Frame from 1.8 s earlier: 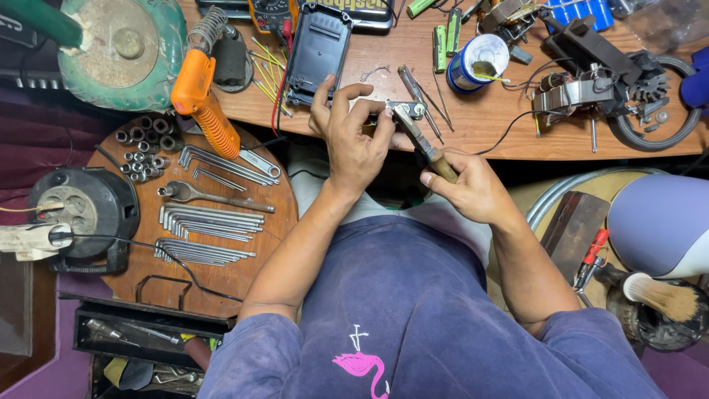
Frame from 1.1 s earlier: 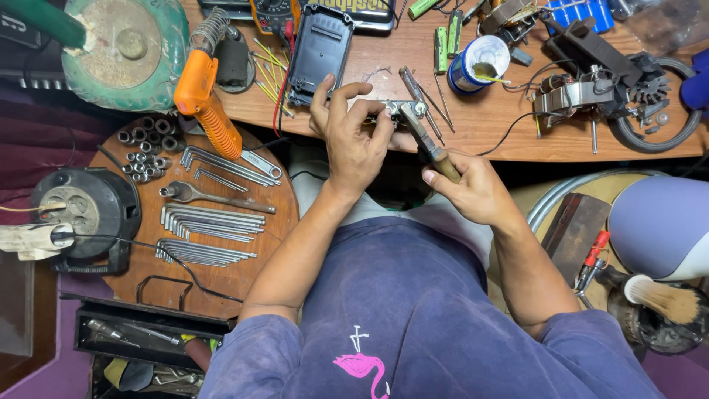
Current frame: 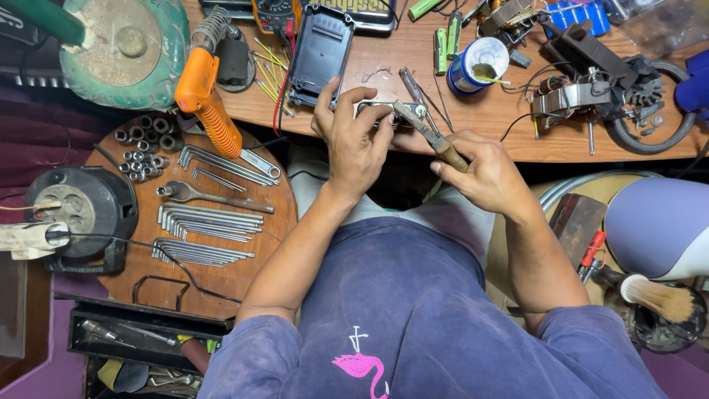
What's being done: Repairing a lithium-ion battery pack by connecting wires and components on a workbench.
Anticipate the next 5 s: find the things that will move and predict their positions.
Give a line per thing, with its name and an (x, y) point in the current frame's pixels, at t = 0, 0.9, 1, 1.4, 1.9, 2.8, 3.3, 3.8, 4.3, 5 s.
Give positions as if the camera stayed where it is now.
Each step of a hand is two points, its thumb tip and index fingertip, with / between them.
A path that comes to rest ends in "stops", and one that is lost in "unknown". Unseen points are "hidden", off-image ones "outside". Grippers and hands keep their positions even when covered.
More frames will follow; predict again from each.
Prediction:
pliers with olive-brown handles: (435, 141) (457, 125) (459, 123) (459, 104) (464, 96) (456, 127) (452, 124) (451, 137) (462, 161) (455, 163)
left hand: (389, 116)/(388, 115) (389, 116)/(385, 114) (390, 116)/(385, 114) (389, 116)/(383, 115) (387, 117)/(383, 112) (418, 130)/(413, 124) (415, 129)/(411, 124) (412, 131)/(411, 125) (413, 135)/(409, 127) (414, 138)/(411, 130)
right hand: (439, 167)/(445, 161) (448, 153)/(473, 162) (452, 150)/(476, 158) (457, 136)/(471, 132) (456, 122)/(464, 119) (446, 156)/(445, 148) (439, 152)/(437, 144) (438, 165)/(440, 159) (467, 191)/(490, 194) (459, 191)/(474, 194)

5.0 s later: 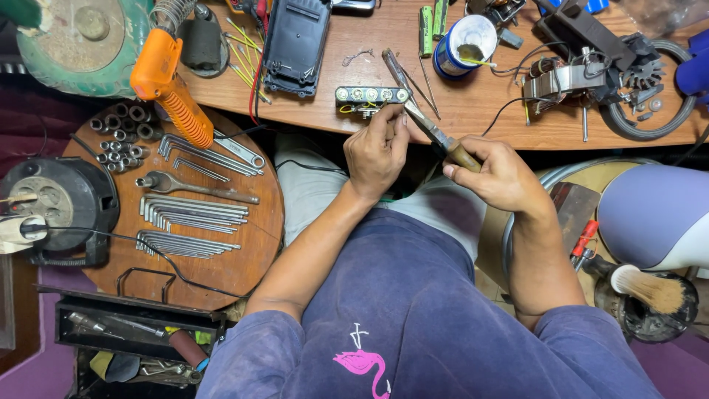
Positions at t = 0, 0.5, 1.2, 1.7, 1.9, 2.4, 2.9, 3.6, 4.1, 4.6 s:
pliers with olive-brown handles: (446, 143) (446, 145) (443, 144) (456, 142) (462, 130) (415, 52) (383, 18) (381, 11) (392, 27) (392, 27)
yellow cotton swab: (479, 62) (479, 62) (479, 62) (479, 62) (479, 62) (479, 62) (479, 62) (479, 62) (479, 62) (497, 44)
left hand: (404, 117)/(401, 109) (402, 117)/(399, 110) (401, 119)/(400, 114) (403, 119)/(401, 112) (406, 119)/(403, 112) (397, 121)/(395, 118) (351, 92)/(348, 82) (348, 95)/(350, 83) (353, 105)/(354, 93) (365, 112)/(362, 103)
right hand: (451, 173)/(466, 176) (450, 173)/(454, 170) (448, 172)/(451, 167) (465, 175)/(474, 174) (469, 162)/(483, 162) (426, 81)/(448, 80) (409, 35)/(405, 18) (421, 18)/(412, 16) (494, 8)/outside (504, 53)/(510, 55)

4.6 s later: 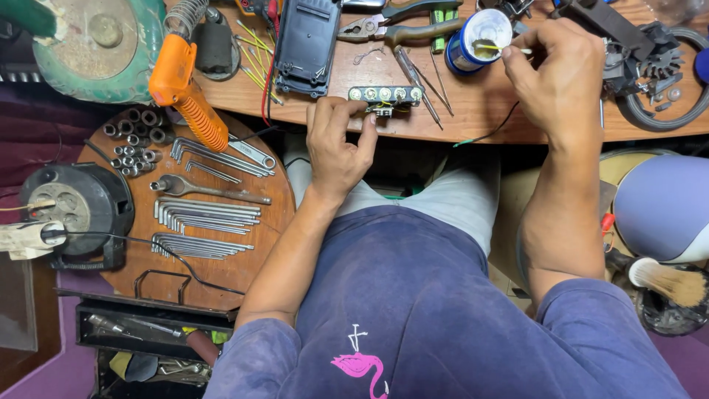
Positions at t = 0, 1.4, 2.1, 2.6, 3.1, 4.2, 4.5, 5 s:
yellow cotton swab: (501, 48) (404, 117) (412, 119) (440, 106) (440, 104) (431, 107) (430, 108) (435, 111)
left hand: (368, 115)/(365, 107) (373, 118)/(371, 116) (371, 117)/(368, 112) (389, 133)/(373, 111) (394, 108)/(387, 105) stops
right hand: (510, 50)/(517, 52) (418, 112)/(420, 113) (427, 115)/(429, 120) (452, 106)/(454, 109) (446, 104)/(449, 110) (438, 107)/(441, 108) (438, 109)/(442, 111) (442, 111)/(446, 112)

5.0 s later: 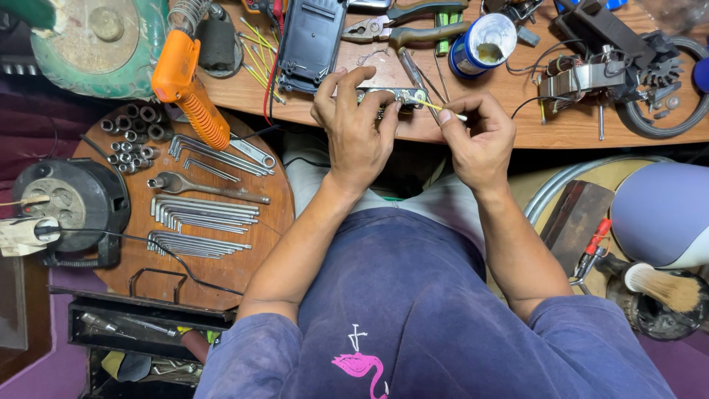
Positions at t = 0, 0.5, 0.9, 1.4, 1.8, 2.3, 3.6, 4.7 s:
left hand: (395, 102)/(391, 99) (396, 102)/(391, 99) (393, 105)/(392, 102) (393, 104)/(391, 104) (393, 104)/(392, 104) (392, 105)/(392, 103) (389, 102)/(391, 99) (389, 126)/(382, 118)

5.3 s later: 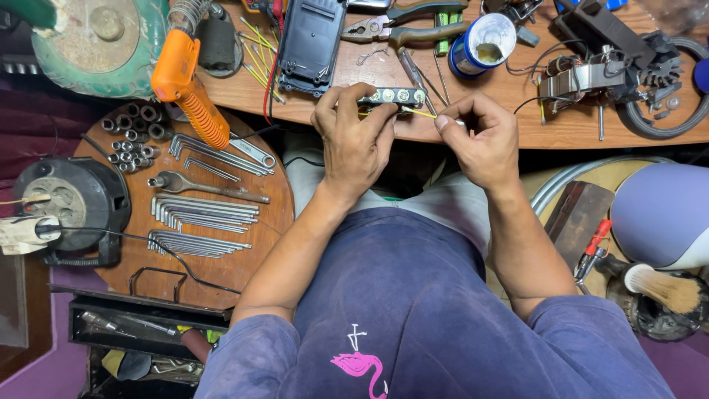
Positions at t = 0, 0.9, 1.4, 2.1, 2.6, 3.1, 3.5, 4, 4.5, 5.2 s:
left hand: (394, 113)/(393, 108) (400, 111)/(397, 120) stops

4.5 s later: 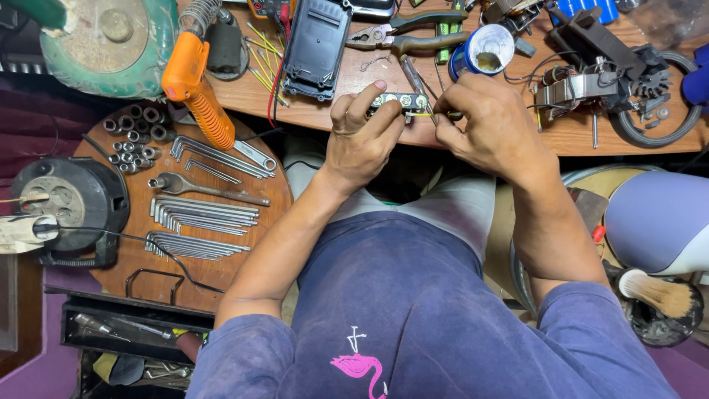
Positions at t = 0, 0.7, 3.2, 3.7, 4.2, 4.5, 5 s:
yellow cotton swab: (430, 114) (431, 117) (515, 68) stops
left hand: (397, 115)/(399, 121) (397, 115)/(398, 122) (369, 128)/(357, 113) (352, 98)/(351, 86) (354, 102)/(356, 87) (352, 103)/(354, 88) (372, 114)/(371, 99)

